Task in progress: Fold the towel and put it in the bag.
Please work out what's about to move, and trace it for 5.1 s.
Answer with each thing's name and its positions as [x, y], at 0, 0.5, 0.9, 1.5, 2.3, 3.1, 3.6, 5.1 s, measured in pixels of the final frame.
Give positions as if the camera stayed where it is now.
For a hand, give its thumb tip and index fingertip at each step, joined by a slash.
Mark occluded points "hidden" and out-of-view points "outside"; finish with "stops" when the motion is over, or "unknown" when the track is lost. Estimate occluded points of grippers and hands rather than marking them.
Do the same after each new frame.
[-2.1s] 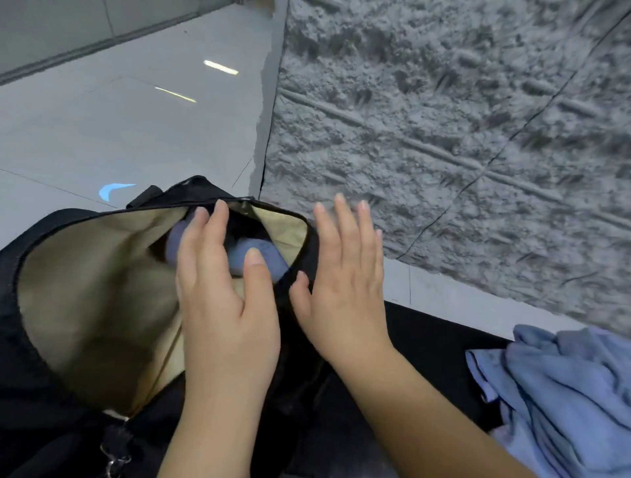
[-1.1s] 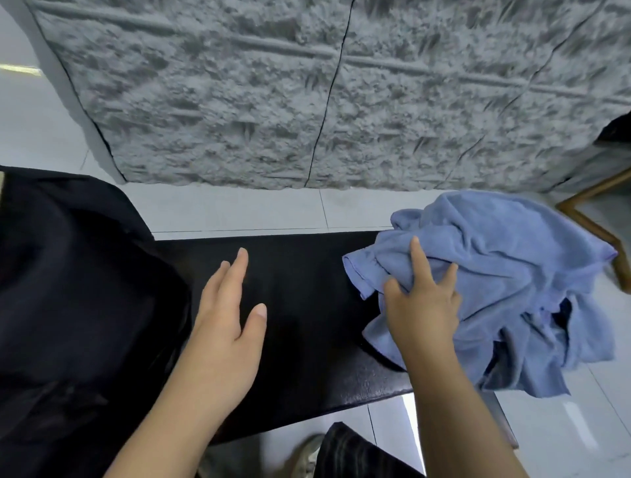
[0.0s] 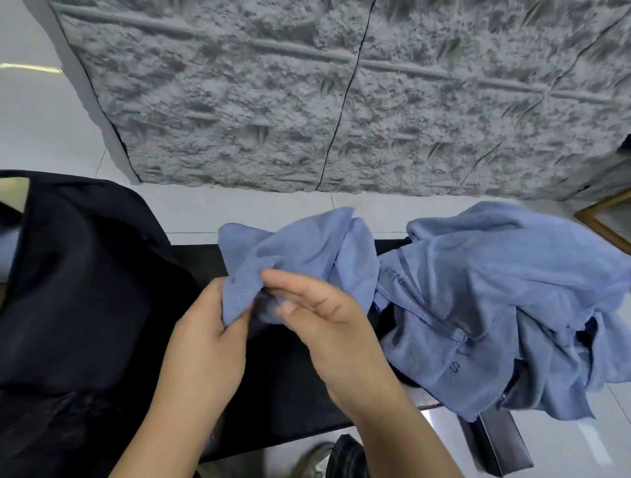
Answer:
blue towel: [301, 258] [289, 292] [286, 292] [279, 317] [286, 335] [233, 321] [73, 166] [299, 314]
left hand: [249, 301]/[263, 297] [235, 339]/[266, 332] [259, 327]/[254, 328] [287, 330]/[308, 308] [225, 276]/[230, 313] [32, 35]/[98, 58] unknown
right hand: [277, 304]/[251, 279] [333, 310]/[325, 315] [324, 316]/[329, 288] [327, 318]/[320, 278] [351, 301]/[373, 306] [382, 220]/[348, 207] [493, 79]/[484, 30] [393, 328]/[388, 308]

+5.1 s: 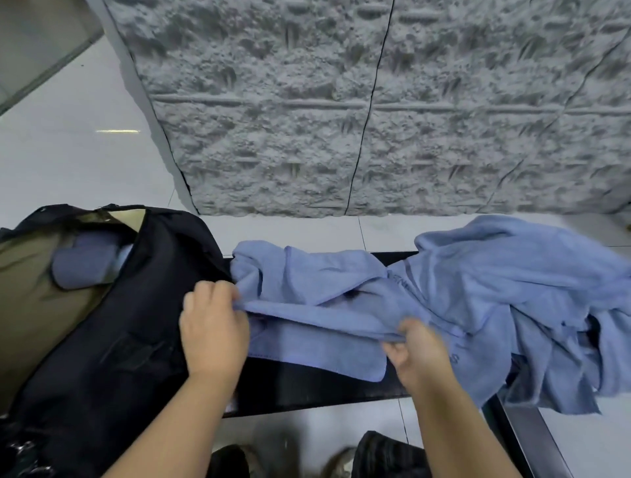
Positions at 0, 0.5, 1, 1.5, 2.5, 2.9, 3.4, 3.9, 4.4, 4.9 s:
blue towel: [315, 306] [311, 308] [310, 311] [307, 308] [309, 306] [312, 304] [308, 297] [299, 281] [313, 281] [322, 283]
left hand: [228, 318]/[233, 307] [198, 313]/[211, 291] [218, 305]/[212, 286] [207, 300]/[215, 287] [256, 308]/[240, 321] [261, 320]/[240, 323] [247, 323]/[241, 325] [201, 288]/[196, 298] [129, 233]/[166, 225] [179, 227]/[181, 223]
right hand: [394, 320]/[391, 305] [381, 362]/[382, 357] [366, 373]/[387, 378] [368, 369]/[384, 371] [368, 374]/[358, 356] [385, 390]/[369, 363] [376, 343]/[367, 334] [408, 307]/[397, 299] [482, 222]/[462, 203] [509, 222]/[476, 188]

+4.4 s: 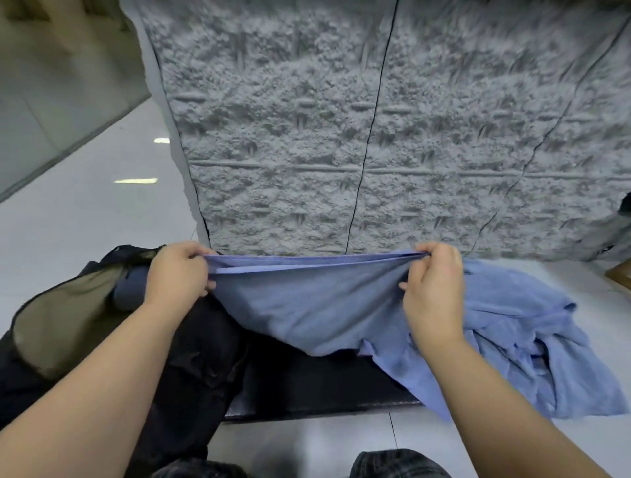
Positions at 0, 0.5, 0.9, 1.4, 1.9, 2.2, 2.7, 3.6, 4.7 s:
blue towel: [315, 296] [321, 297] [319, 291] [324, 252] [325, 327] [327, 329] [324, 340] [294, 327] [302, 297]
left hand: [192, 262]/[215, 257] [226, 258]/[229, 256] [219, 233]/[226, 234] [213, 254]/[228, 240] [239, 339]/[255, 330] [243, 348]/[253, 348] [241, 383]/[232, 373] [276, 357]/[289, 360] [258, 260]/[268, 250]
right hand: [424, 257]/[411, 245] [443, 257]/[423, 235] [422, 237]/[419, 238] [423, 234]/[414, 224] [404, 345]/[397, 335] [408, 355]/[404, 351] [406, 385]/[414, 391] [285, 370]/[277, 359] [354, 297]/[351, 285]

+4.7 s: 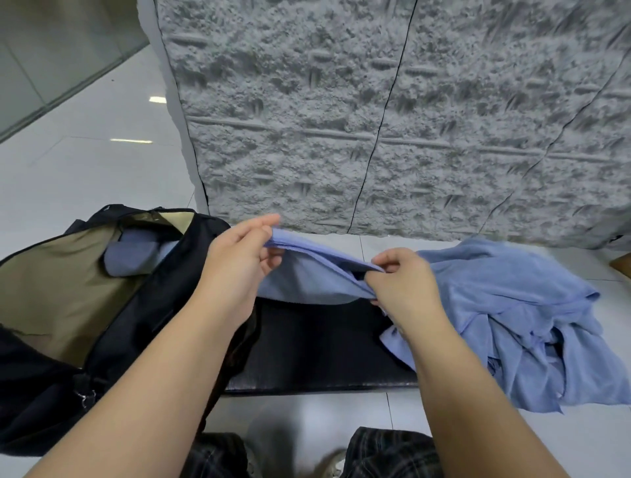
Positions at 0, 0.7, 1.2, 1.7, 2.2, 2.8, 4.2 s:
blue towel: [315, 273] [314, 306] [317, 309] [311, 314] [313, 312] [305, 313] [317, 318]
left hand: [268, 228]/[281, 218] [280, 263]/[280, 235] [276, 262]/[288, 263] [286, 272]/[299, 270] [260, 252]/[263, 258] [277, 256]/[285, 267] [307, 272]/[311, 270]
right hand: [373, 276]/[370, 262] [385, 273]/[375, 264] [393, 277]/[363, 276] [367, 304]/[383, 315] [398, 286]/[386, 292] [387, 275]/[366, 269] [390, 271]/[396, 266]

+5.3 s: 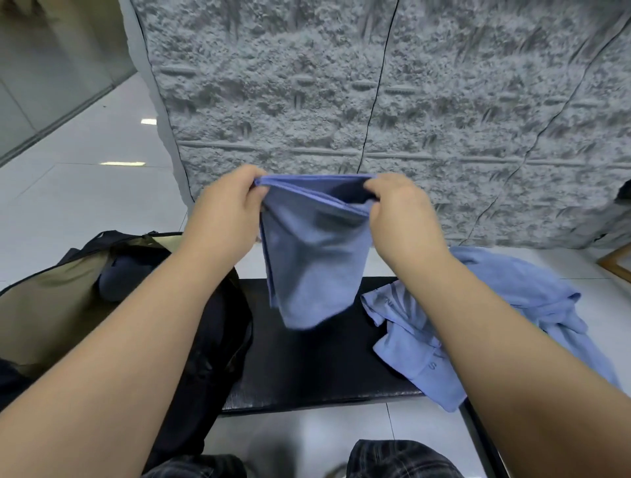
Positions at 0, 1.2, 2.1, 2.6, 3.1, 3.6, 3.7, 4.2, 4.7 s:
blue towel: [314, 246] [304, 335] [306, 338] [301, 338] [299, 340] [299, 336] [300, 335] [298, 345] [296, 341]
left hand: [260, 182]/[270, 187] [268, 388]/[254, 403] [273, 438]/[283, 411] [284, 394]/[284, 384] [288, 420]/[288, 393] [286, 396]/[288, 386] [288, 387]/[288, 386] [277, 388]/[284, 375] [270, 417]/[281, 380]
right hand: [385, 201]/[368, 194] [336, 393]/[339, 382] [348, 389]/[331, 378] [347, 389]/[328, 372] [349, 393]/[335, 383] [326, 384]/[322, 359] [327, 376]/[323, 354] [325, 371]/[331, 375] [322, 352]/[329, 354]

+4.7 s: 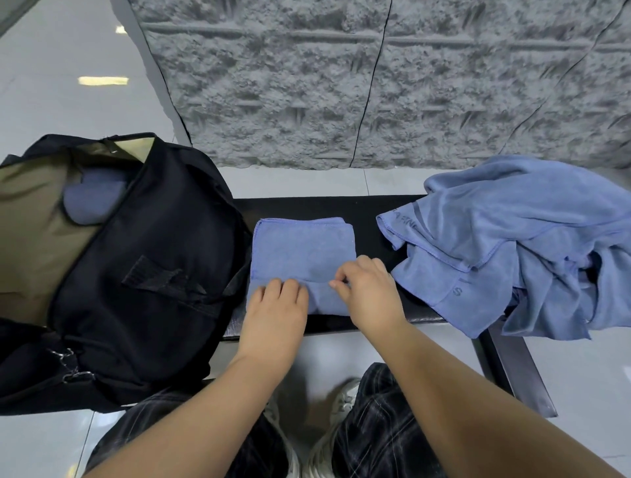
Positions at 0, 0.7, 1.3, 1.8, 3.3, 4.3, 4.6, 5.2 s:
blue towel: [303, 266] [307, 273] [302, 268] [305, 262] [278, 210] [38, 131] [28, 108] [111, 219]
black duffel bag with tan lining: [108, 269] [108, 269] [108, 269] [108, 269] [108, 269] [108, 269] [113, 280] [124, 279]
left hand: [277, 344]/[287, 307] [303, 284]/[301, 287] [291, 327]/[294, 285] [301, 269]/[294, 255] [305, 196]/[287, 208] outside/[30, 137] outside/[4, 171] outside
right hand: [332, 277]/[341, 280] [336, 295]/[330, 286] [341, 278]/[331, 272] [345, 296]/[332, 276] [308, 239]/[313, 236] [17, 154]/[30, 154] outside/[25, 103] [138, 238]/[131, 205]

